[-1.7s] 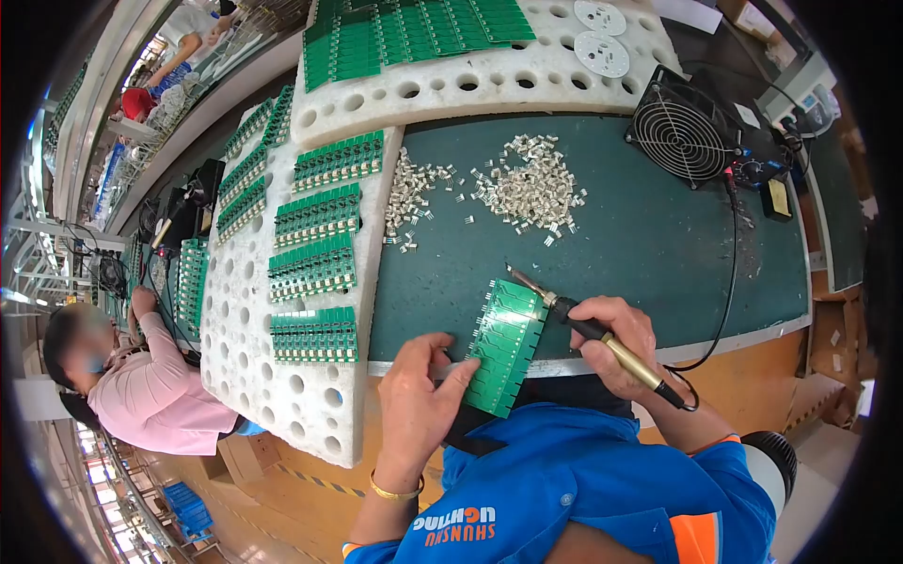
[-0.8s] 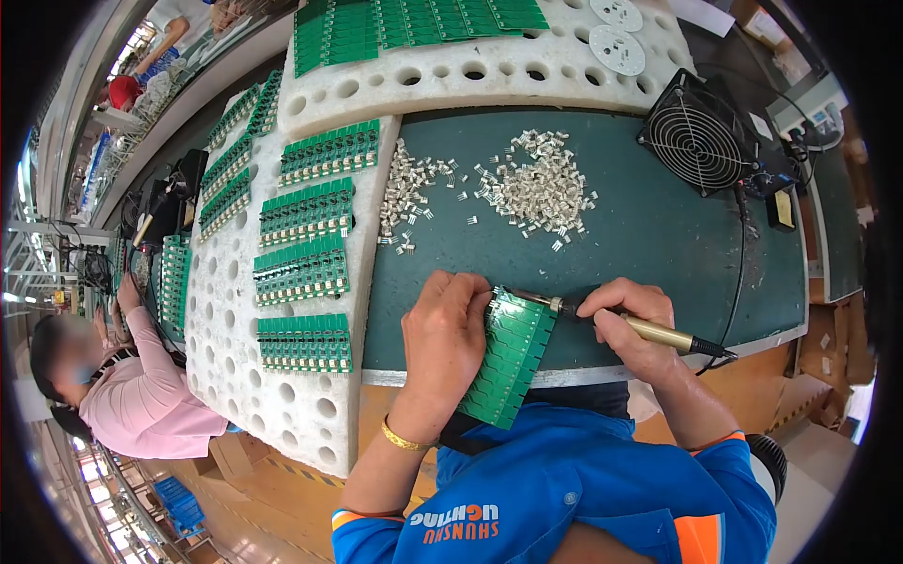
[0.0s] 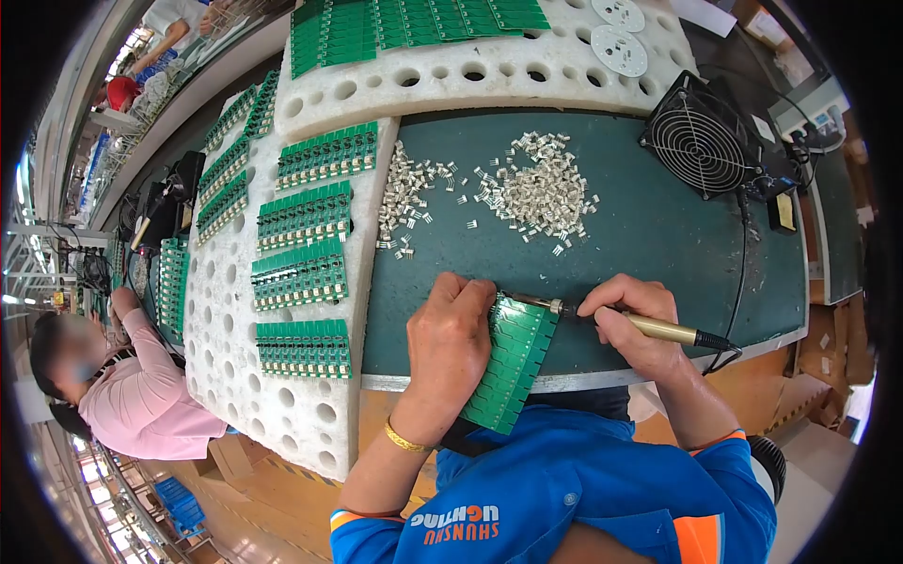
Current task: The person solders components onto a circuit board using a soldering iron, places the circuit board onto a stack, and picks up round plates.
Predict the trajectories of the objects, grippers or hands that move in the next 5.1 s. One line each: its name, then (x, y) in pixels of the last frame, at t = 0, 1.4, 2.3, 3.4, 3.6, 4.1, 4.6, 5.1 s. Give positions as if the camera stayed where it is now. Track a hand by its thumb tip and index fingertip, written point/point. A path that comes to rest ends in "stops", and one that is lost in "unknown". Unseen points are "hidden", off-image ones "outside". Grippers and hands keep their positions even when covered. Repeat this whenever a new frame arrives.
green circuit board panel: (512, 362) (504, 366) (506, 364) (512, 379) (523, 389) stops
gold-handled soldering iron: (624, 320) (614, 347) (616, 345) (600, 332) (604, 326) (607, 338) (609, 330) (606, 328)
left hand: (485, 297)/(488, 292) (442, 382)/(429, 386) (441, 382)/(431, 389) (483, 415)/(492, 413) (489, 424)/(493, 418) (488, 425)/(489, 414) stops
right hand: (595, 314)/(587, 312) (585, 345)/(581, 338) (583, 344)/(581, 338) (573, 338)/(579, 320) (573, 328)/(577, 313) (570, 336)/(570, 326) (572, 331)/(573, 318) (572, 330)/(572, 315)

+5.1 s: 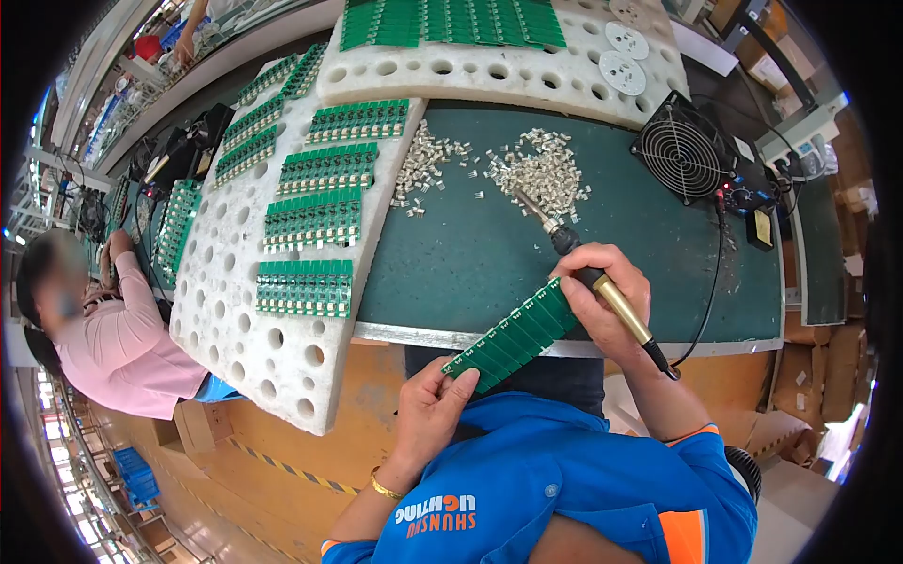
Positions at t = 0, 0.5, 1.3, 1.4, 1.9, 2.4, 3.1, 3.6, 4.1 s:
green circuit board panel: (514, 336) (507, 338) (510, 332) (510, 334) (509, 337) (513, 339) (511, 334) (472, 298) (375, 231)
gold-handled soldering iron: (594, 278) (599, 278) (603, 273) (602, 276) (603, 286) (604, 283) (603, 277) (621, 286) (634, 299)
left hand: (474, 371)/(475, 370) (465, 365)/(471, 363) (454, 356)/(463, 369) (452, 352)/(463, 367) (450, 348)/(466, 357) (457, 349)/(469, 363) (457, 354)/(459, 368) (433, 348)/(425, 340) (306, 333)/(318, 341)
right hand: (563, 280)/(565, 262) (568, 277)/(568, 259) (577, 276)/(577, 256) (577, 281)/(578, 260) (575, 292)/(583, 272) (576, 289)/(581, 267) (580, 277)/(583, 259) (599, 277)/(603, 265) (611, 294)/(629, 287)

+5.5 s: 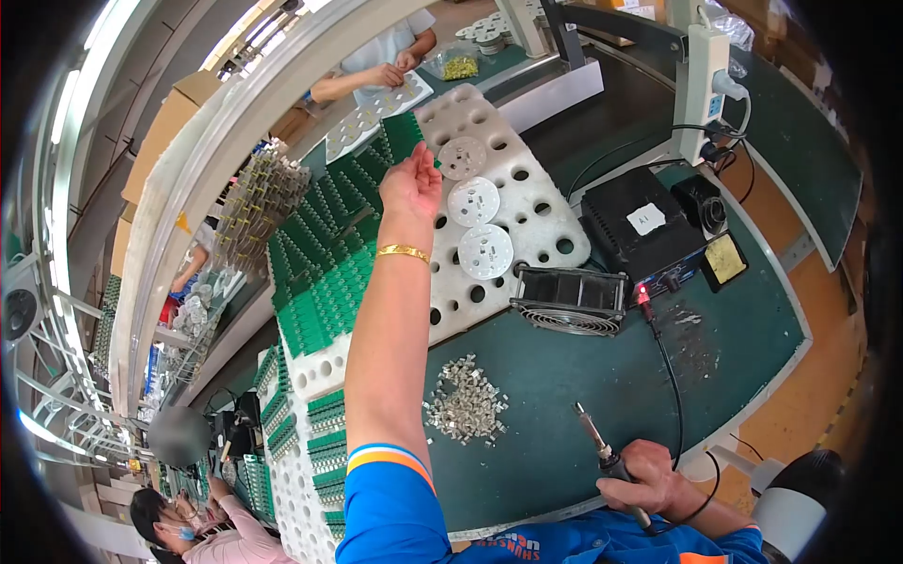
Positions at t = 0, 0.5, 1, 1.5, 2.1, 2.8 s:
green circuit board panel: (405, 140) (426, 145) (426, 145) (426, 145) (426, 145) hidden
strip of three white round plates: (474, 202) (474, 199) (481, 197) (461, 193) (407, 265) (510, 524)
left hand: (403, 157)/(412, 148) (484, 200)/(440, 186) (502, 208)/(451, 181) (484, 190)/(437, 174) (379, 258)/(413, 250) (514, 546)/(498, 499)
right hand: (600, 490)/(595, 486) (606, 489)/(596, 488) (608, 498)/(603, 489) (608, 497)/(605, 489) (609, 489)/(608, 486) (613, 476)/(609, 479)

